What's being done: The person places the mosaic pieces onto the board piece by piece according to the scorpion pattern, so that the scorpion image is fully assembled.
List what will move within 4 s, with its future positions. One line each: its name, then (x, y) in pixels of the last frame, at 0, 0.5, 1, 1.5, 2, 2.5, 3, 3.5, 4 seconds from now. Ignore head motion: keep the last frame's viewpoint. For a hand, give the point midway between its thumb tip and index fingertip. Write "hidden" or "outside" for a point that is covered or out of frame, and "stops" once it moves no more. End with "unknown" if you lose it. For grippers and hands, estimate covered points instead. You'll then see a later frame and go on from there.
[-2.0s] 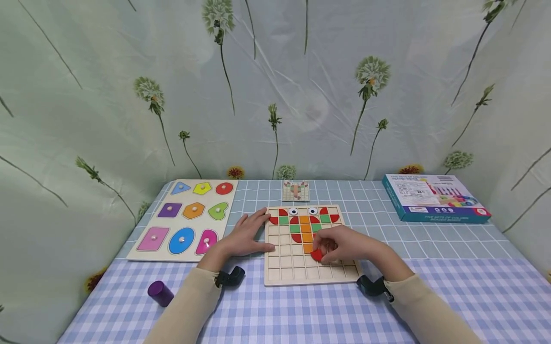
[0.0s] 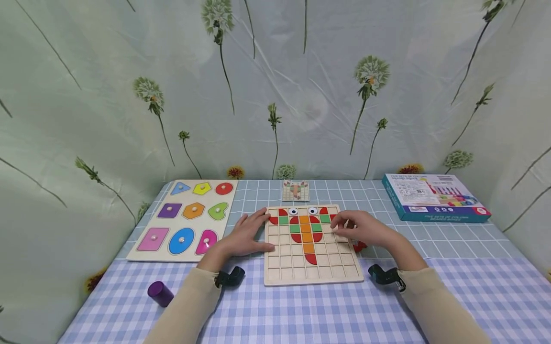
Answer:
red triangular mosaic piece: (362, 245) (362, 245) (360, 244) (360, 240) (361, 231) (351, 231) (341, 231) (331, 242) (327, 250)
right hand: (331, 233) (346, 236) (355, 245) (356, 244) (356, 236) (349, 232) (336, 236) (328, 244) (324, 251)

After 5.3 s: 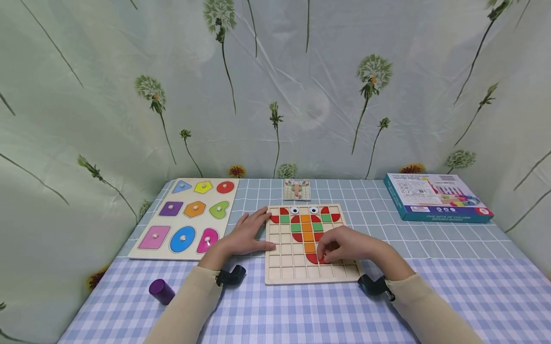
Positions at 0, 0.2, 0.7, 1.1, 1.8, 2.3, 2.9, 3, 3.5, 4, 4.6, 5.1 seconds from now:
red triangular mosaic piece: (356, 242) (356, 242) (356, 242) (356, 242) (356, 240) (355, 239) (348, 240) (345, 242) (334, 251) (326, 259) (325, 269) (325, 269)
right hand: (320, 262) (319, 262) (331, 236) (341, 232) (353, 242) (353, 242) (343, 243) (341, 245) (330, 254) (322, 263) (322, 269) (323, 268)

